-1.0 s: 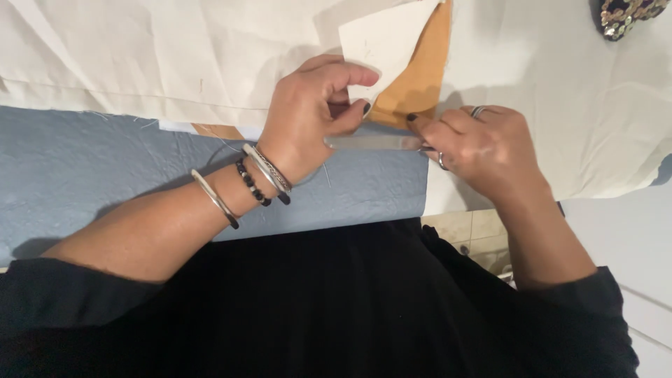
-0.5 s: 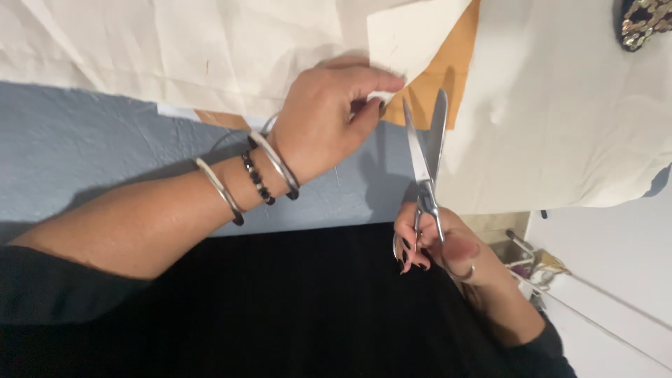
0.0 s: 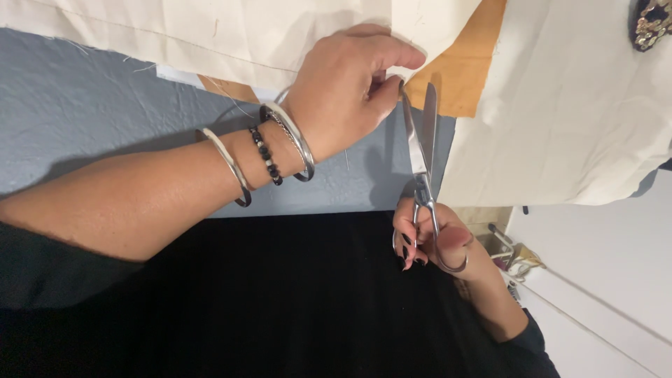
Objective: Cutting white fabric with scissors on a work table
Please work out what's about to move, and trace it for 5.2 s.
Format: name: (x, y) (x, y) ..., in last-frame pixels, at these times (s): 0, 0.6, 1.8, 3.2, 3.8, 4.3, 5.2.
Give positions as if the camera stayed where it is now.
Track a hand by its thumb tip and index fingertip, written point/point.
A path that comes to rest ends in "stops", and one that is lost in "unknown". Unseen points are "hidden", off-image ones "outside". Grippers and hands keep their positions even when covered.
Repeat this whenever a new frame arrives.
silver scissors: (422, 183) (419, 177) (446, 114) (420, 175) (418, 172) (446, 90) (430, 176)
white fabric with orange lining: (257, 38) (259, 34) (248, 7) (251, 19) (253, 19) (244, 14) (251, 15)
left hand: (387, 80)/(420, 64) (390, 78)/(423, 64) (399, 69)/(425, 63) (383, 78)/(420, 57) (383, 80)/(420, 59) (389, 76)/(418, 73) (384, 68)/(416, 58)
right hand: (469, 235)/(414, 243) (458, 227)/(411, 237) (470, 117)/(475, 149) (461, 227)/(411, 235) (433, 223)/(413, 232) (434, 101)/(452, 129) (493, 232)/(418, 236)

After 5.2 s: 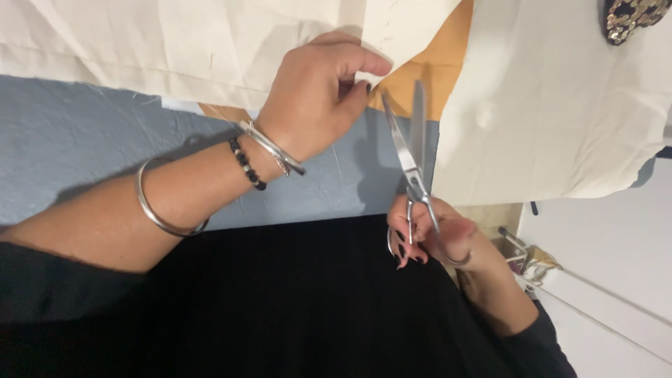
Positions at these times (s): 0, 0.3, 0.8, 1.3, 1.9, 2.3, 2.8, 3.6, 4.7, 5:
silver scissors: (414, 178) (402, 179) (399, 178) (394, 175) (448, 141) (401, 98) (441, 105) (398, 181) (387, 179) (464, 153)
left hand: (360, 84)/(386, 72) (355, 87)/(385, 74) (355, 88)/(384, 76) (358, 87)/(383, 75) (363, 88)/(386, 75) (363, 84)/(361, 88) (358, 90)/(382, 69) (352, 84)/(382, 64) (346, 86)/(375, 63) (355, 80)/(379, 58)
right hand: (474, 225)/(410, 237) (455, 224)/(419, 238) (447, 223)/(395, 236) (422, 222)/(395, 235) (402, 159)/(418, 130) (425, 113)/(418, 128) (405, 144)/(428, 143) (455, 222)/(395, 236) (419, 223)/(395, 237) (403, 188)/(423, 182)

